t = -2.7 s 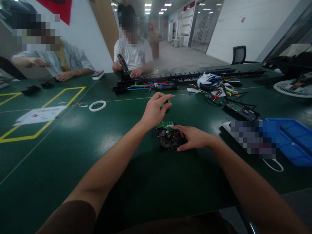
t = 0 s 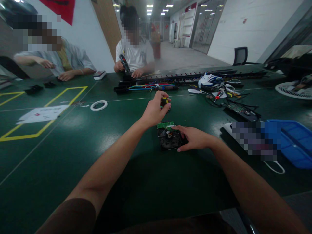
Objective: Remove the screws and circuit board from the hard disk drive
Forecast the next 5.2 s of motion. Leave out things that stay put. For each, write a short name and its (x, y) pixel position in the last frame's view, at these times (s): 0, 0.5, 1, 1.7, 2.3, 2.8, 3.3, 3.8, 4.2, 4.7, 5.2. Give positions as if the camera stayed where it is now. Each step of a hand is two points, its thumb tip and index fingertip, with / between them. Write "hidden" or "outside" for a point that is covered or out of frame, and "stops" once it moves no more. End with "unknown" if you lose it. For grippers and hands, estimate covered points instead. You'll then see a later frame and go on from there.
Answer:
black and yellow screwdriver: (164, 103) (158, 97) (147, 106) hidden hidden hidden hidden hidden hidden hidden (164, 118)
left hand: (168, 105)/(168, 97) (164, 98)/(163, 90) (151, 102)/(155, 97) (161, 124)/(152, 130) (165, 121)/(156, 129) (170, 122)/(160, 129) (178, 126)/(170, 130) (177, 126)/(173, 130) (177, 127)/(173, 130) (176, 127)/(173, 129) (166, 122)/(170, 121)
right hand: (178, 151)/(171, 128) (180, 152)/(172, 127) (186, 123)/(184, 118) (184, 122)/(183, 124) (180, 136)/(181, 136) (185, 125)/(186, 126) (183, 124)/(183, 125) (180, 128)/(180, 130) (180, 128)/(180, 129) (182, 125)/(181, 126) (181, 118)/(182, 119)

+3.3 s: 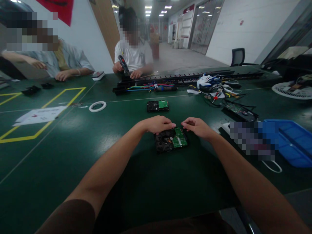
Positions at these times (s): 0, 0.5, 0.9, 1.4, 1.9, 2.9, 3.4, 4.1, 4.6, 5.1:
black and yellow screwdriver: hidden hidden hidden hidden (163, 119) (159, 105) (159, 99) (177, 111) (187, 108) (190, 109)
left hand: (177, 126)/(169, 131) (176, 127)/(172, 131) (176, 127)/(172, 130) (175, 127)/(172, 130) (165, 122)/(169, 121) (162, 108)/(166, 100) (161, 103)/(165, 93) (180, 113)/(180, 101) (153, 133)/(147, 122) (172, 159)/(157, 125)
right hand: (182, 125)/(182, 125) (179, 129)/(178, 130) (179, 129)/(179, 130) (181, 125)/(180, 126) (180, 118)/(180, 119) (181, 116)/(180, 117) (181, 117)/(180, 117) (181, 116)/(178, 111) (185, 112)/(189, 103) (186, 112)/(190, 105)

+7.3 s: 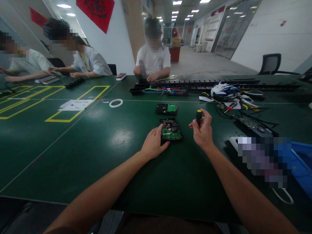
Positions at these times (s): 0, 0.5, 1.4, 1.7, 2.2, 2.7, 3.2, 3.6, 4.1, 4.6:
black and yellow screwdriver: (199, 118) (197, 120) (195, 121) (198, 121) (197, 123) (194, 123) (194, 122) (191, 122) (185, 118) (187, 117)
left hand: (168, 142)/(163, 124) (169, 140)/(168, 127) (169, 141)/(170, 130) (169, 141)/(169, 130) (168, 141)/(169, 131) (168, 141)/(169, 130) (168, 141)/(169, 130) (169, 141)/(169, 130) (169, 139)/(170, 129) (170, 136)/(170, 126)
right hand: (194, 120)/(201, 109) (192, 124)/(200, 110) (192, 127)/(197, 113) (193, 126)/(202, 111) (192, 128)/(202, 114) (190, 128)/(198, 114) (189, 128)/(197, 114) (187, 126)/(193, 112) (187, 114)/(183, 110) (185, 112)/(186, 109)

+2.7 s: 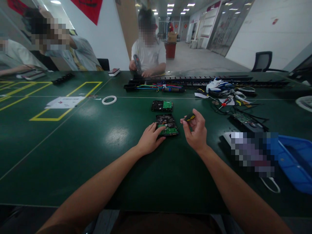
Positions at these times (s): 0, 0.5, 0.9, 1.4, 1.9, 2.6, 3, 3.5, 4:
black and yellow screwdriver: (189, 118) (189, 118) (186, 118) (180, 113) stops
right hand: (185, 123)/(193, 110) (184, 123)/(192, 109) (182, 122)/(188, 108) (182, 109)/(178, 105) (180, 108)/(181, 105) (182, 108)/(180, 108) (184, 108)/(180, 108) (180, 110)/(182, 109) (179, 108)/(180, 110)

